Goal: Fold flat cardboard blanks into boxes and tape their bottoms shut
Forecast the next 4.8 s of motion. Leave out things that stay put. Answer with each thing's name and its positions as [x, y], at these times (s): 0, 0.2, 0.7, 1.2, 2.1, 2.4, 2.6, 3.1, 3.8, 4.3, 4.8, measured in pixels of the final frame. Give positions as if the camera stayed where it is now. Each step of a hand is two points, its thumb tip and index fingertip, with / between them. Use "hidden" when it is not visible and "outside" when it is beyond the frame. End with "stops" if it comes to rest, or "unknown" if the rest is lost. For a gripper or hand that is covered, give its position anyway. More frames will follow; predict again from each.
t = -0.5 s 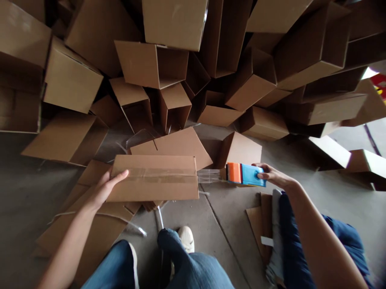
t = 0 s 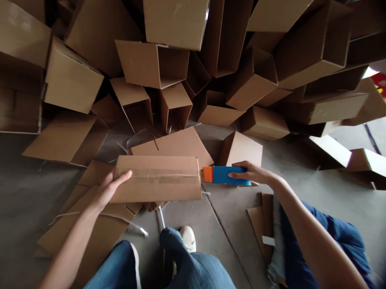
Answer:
long brown cardboard box: [157, 178] [158, 180] [160, 180] [161, 182] [162, 181] [162, 182] [157, 182] [137, 171] [136, 170] [130, 173] [130, 173]
blue and orange tape dispenser: [227, 175] [219, 175] [217, 180] [217, 185] [214, 179] [214, 181] [211, 179] [192, 167] [190, 170] [204, 172] [200, 173]
left hand: [132, 170]/[132, 167] [132, 170]/[132, 166] [137, 173]/[134, 164] [140, 174]/[135, 164] [139, 173]/[135, 164] [139, 176]/[135, 166] [131, 174]/[129, 165] [115, 165]/[114, 159] [115, 166]/[112, 160] [111, 172]/[106, 167] [112, 171]/[105, 167]
right hand: [226, 175]/[237, 177] [213, 175]/[226, 177] [214, 186]/[221, 183] [213, 188]/[218, 186] [209, 169]/[218, 178] [210, 170]/[216, 179] [205, 168]/[214, 179] [189, 158]/[195, 164] [188, 161]/[196, 170] [206, 164]/[219, 171] unknown

